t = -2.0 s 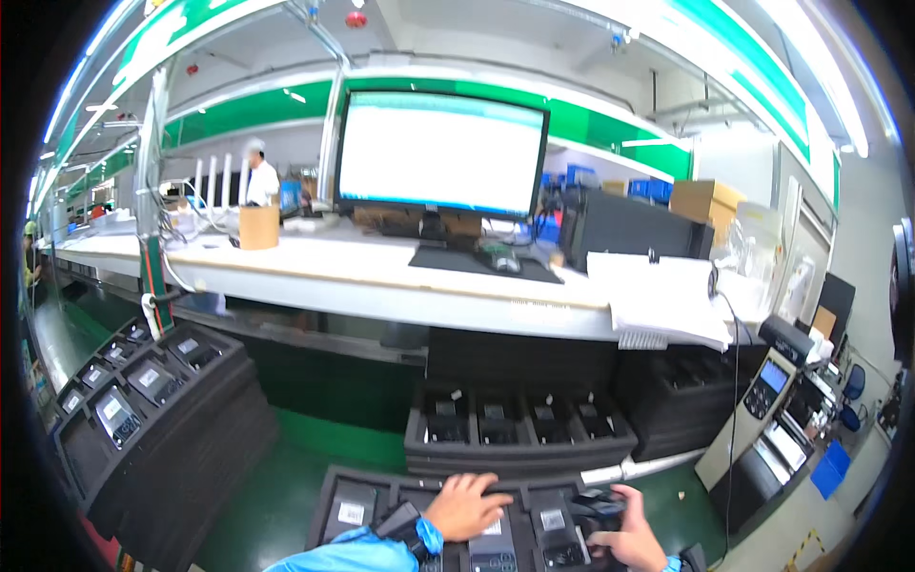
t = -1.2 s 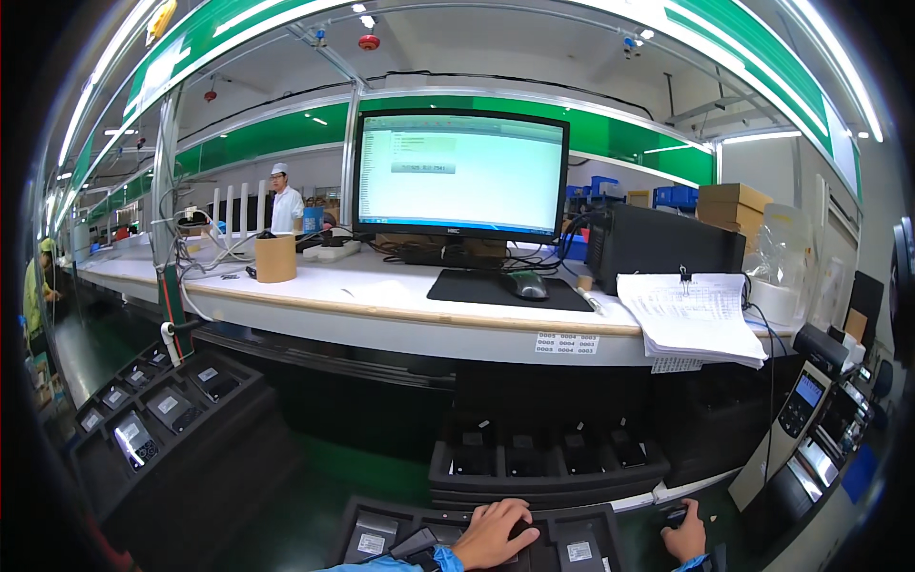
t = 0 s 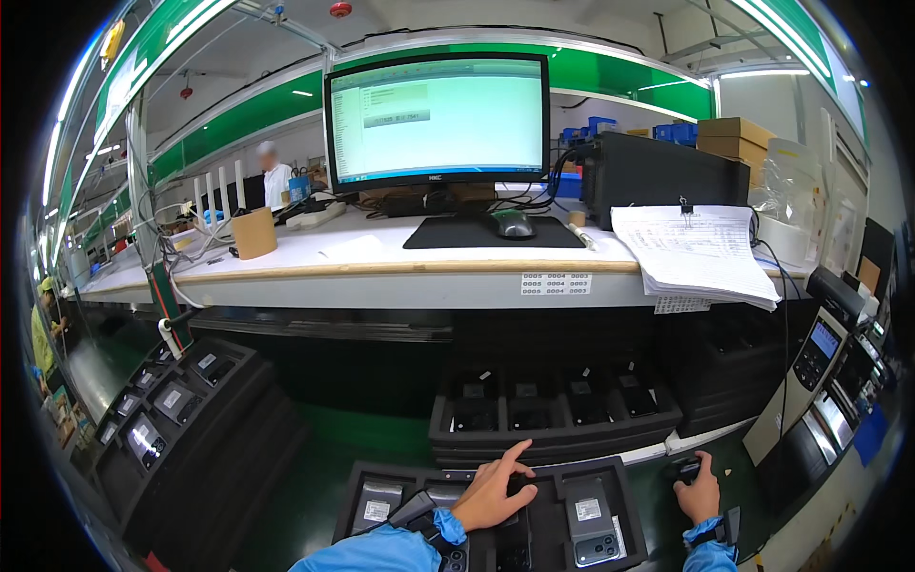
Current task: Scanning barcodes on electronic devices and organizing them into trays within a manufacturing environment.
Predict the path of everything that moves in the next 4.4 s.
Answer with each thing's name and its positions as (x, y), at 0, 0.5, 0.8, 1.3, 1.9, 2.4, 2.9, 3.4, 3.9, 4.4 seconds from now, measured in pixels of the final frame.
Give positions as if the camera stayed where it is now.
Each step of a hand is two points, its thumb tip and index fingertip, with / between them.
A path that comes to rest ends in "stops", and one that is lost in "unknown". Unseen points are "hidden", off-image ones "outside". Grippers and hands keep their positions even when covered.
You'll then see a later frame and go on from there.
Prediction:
black barcode scanner: (686, 473) (686, 472) (690, 488) (690, 488) (690, 488) (690, 488) (699, 481) (477, 542) (678, 496) (690, 476)
smartphone with barcode sticker: (513, 532) (510, 529) (513, 529) (493, 518) (506, 528) (516, 530) (521, 533) (518, 522) stops
smartphone with barcode sticker: (452, 558) (452, 558) (452, 558) (452, 558) (452, 558) (452, 558) (452, 558) (440, 536) (436, 540) hidden
white printed label: hidden hidden hidden (824, 396) (824, 422) (537, 532) (548, 538) stops
left hand: (533, 491)/(525, 441) (529, 491)/(524, 444) (529, 490)/(526, 446) (498, 489)/(508, 451) (508, 488)/(511, 447) (529, 487)/(525, 472) (524, 494)/(514, 477) (458, 481)/(449, 476) (447, 504)/(450, 493) (443, 476)/(442, 472)
right hand: (681, 485)/(699, 454) (679, 485)/(696, 454) (699, 467)/(729, 436) (801, 399)/(798, 396) (805, 429)/(796, 436) (542, 562)/outside (701, 492)/(717, 469) (474, 546)/(475, 568) (659, 511)/(661, 508) (668, 491)/(675, 487)

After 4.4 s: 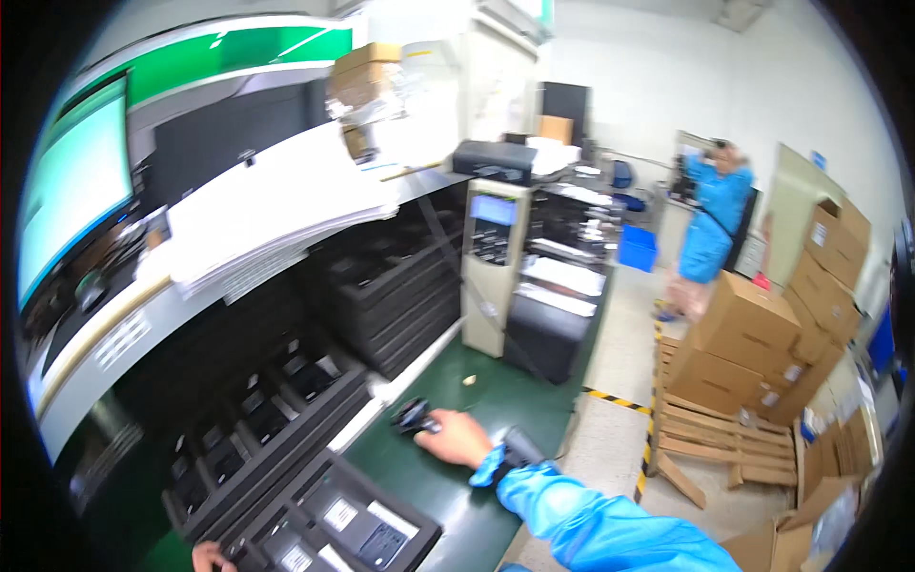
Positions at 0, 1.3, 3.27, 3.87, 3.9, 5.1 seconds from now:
black barcode scanner: (420, 420) (414, 422) (365, 499) (365, 499) (365, 499) outside
left hand: (229, 566)/(226, 563) outside/(229, 569) (252, 556)/(244, 555) (256, 564)/(252, 557) (257, 565)/(253, 559) outside
right hand: (422, 437)/(430, 426) (418, 437)/(430, 425) (517, 322)/(511, 330) (340, 540)/(351, 530) (348, 500)/(352, 487) outside

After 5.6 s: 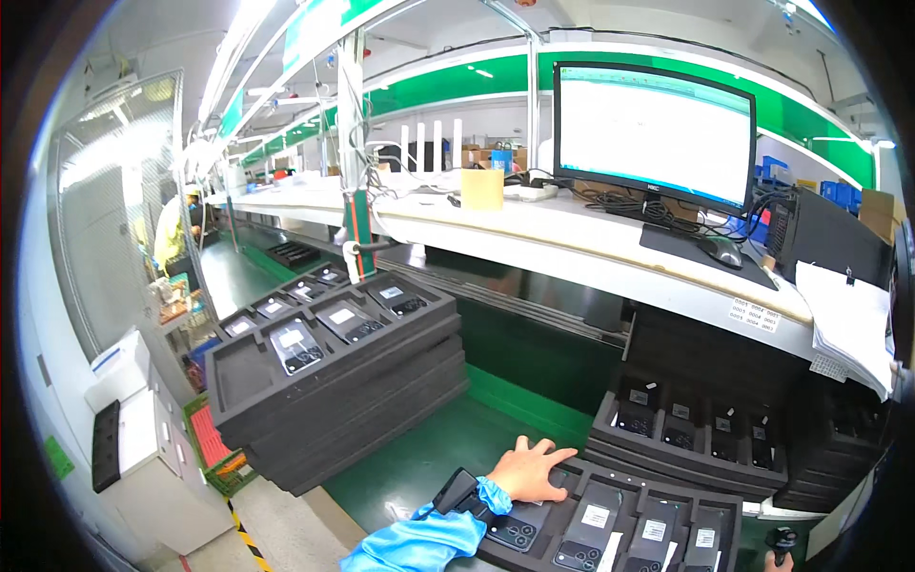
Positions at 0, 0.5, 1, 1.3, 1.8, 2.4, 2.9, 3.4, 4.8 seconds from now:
smartphone with barcode sticker: (523, 515) (515, 503) (515, 503) (513, 502) (513, 502) (513, 495) (529, 464) (518, 473) (638, 397)
left hand: (561, 494)/(570, 453) (548, 471)/(557, 436) (543, 473)/(544, 455) (541, 471)/(540, 456) (545, 469)/(543, 455) (523, 469)/(533, 450) (520, 450)/(528, 447) (514, 453)/(526, 444) (540, 459)/(542, 454)
right hand: (772, 550)/(779, 550) (761, 551)/(756, 561) (760, 553)/(755, 563) (761, 552)/(756, 563) (762, 550)/(758, 560) (750, 553)/(761, 548) unknown

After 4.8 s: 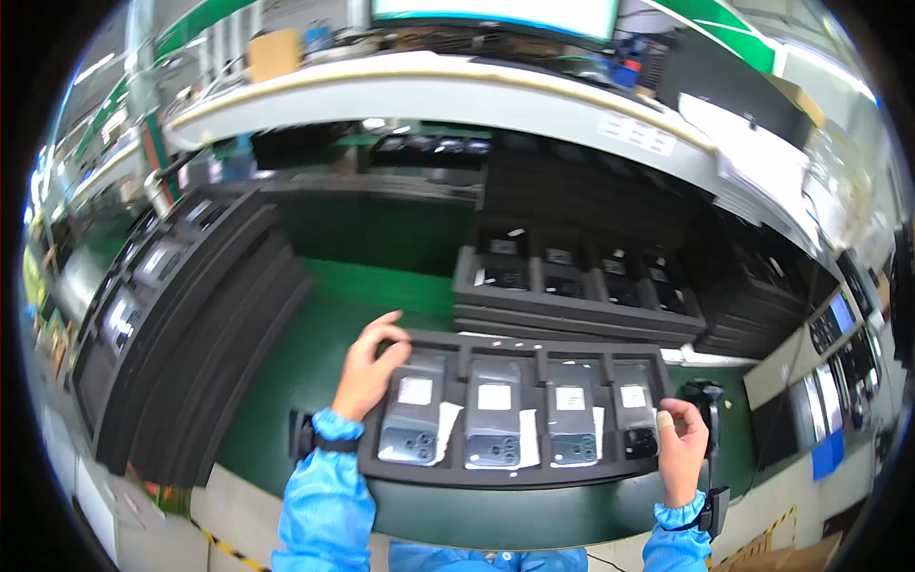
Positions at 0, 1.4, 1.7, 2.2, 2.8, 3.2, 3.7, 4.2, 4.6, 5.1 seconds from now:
black barcode scanner: (708, 405) (708, 405) (708, 405) (696, 413) (667, 421) (699, 396) (692, 391) stops
black foam tray of phones: (526, 412) (585, 273) stops
smartphone with barcode sticker: hidden (596, 423) (596, 423) (604, 427) (606, 432) (625, 429) stops
left hand: (404, 350)/(404, 343) (432, 259)/(430, 252) (427, 274)/(419, 263) (616, 378)/(615, 367) (620, 391)/(624, 378) (634, 396)/(630, 379) (639, 383)/(628, 365) (636, 385)/(634, 354) stops
right hand: (658, 419)/(662, 407) (687, 310)/(693, 304) (670, 351)/(692, 335) (687, 428)/(709, 400) (652, 440)/(676, 396) (694, 405)/(708, 381) (687, 399)/(704, 375) (685, 397)/(700, 380) (689, 405)/(705, 376) (685, 409)/(701, 379)

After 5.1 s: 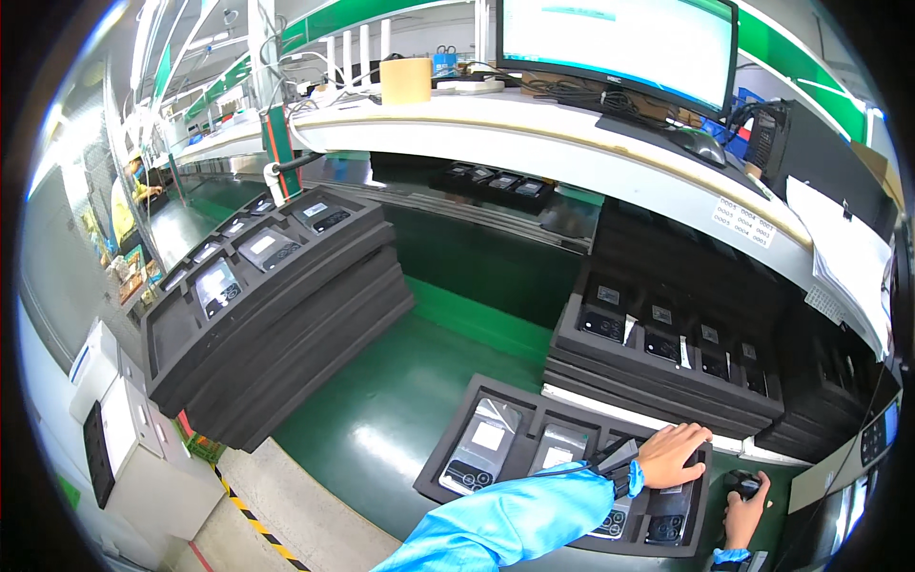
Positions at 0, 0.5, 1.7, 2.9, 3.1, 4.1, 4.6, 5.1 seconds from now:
black barcode scanner: (742, 488) (741, 488) (737, 503) (735, 500) (745, 500) (748, 504) (731, 505) (715, 492)
smartphone with barcode sticker: (610, 515) (610, 515) (610, 515) (610, 515) (620, 500) (612, 505) (613, 489) (590, 489)
left hand: (695, 468)/(704, 437) (695, 467)/(702, 436) (693, 466)/(699, 438) (672, 478)/(684, 453) (644, 471)/(652, 450) (663, 465)/(662, 448) (647, 453)/(642, 436) (603, 433)/(604, 425)

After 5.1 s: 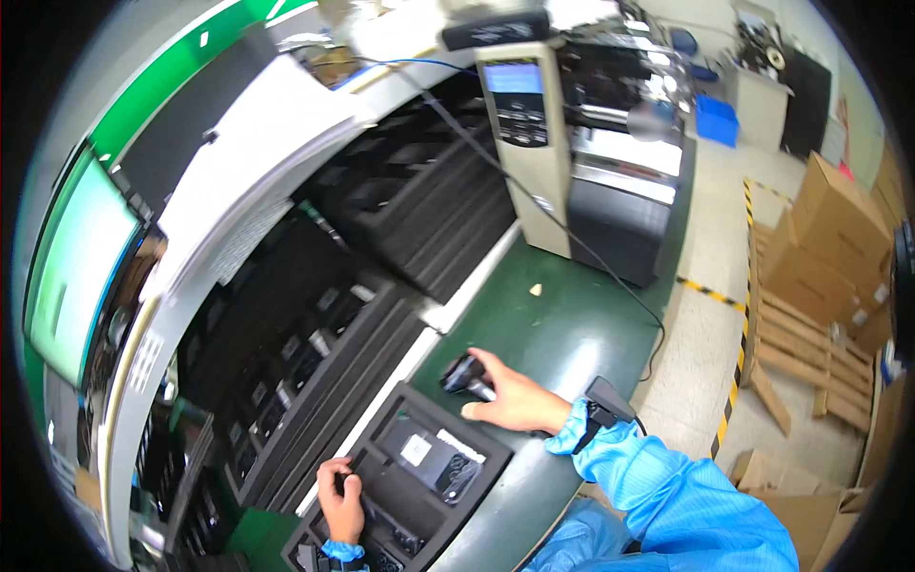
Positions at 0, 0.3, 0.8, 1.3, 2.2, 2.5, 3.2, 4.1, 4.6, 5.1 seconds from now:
black barcode scanner: (469, 378) (467, 385) (478, 394) stops
smartphone with barcode sticker: (386, 523) (370, 525) (356, 505) (352, 503) (346, 499) (347, 493) hidden (371, 520) (385, 511) (387, 513)
stack of black foam trays: (415, 207) (415, 207) (415, 207) (417, 182) (421, 205) (422, 202) (418, 193) (389, 190) (369, 196) (369, 196)
left hand: (351, 481)/(345, 477) (343, 480)/(340, 479) (347, 483)/(343, 477) (351, 491)/(347, 487) (357, 488)/(348, 486) (360, 486)/(351, 483) (358, 489)/(350, 488) (359, 490)/(342, 475) (366, 457)/(359, 456) (363, 459)/(356, 457)
right hand: (466, 411)/(473, 348) (469, 418)/(468, 362) (475, 232)/(499, 224) (494, 173)/(510, 176) (493, 176)/(521, 180) (497, 178)/(521, 180) (488, 184)/(508, 186) (430, 193)/(443, 194) (614, 178)/(610, 182) (573, 140)/(570, 145)

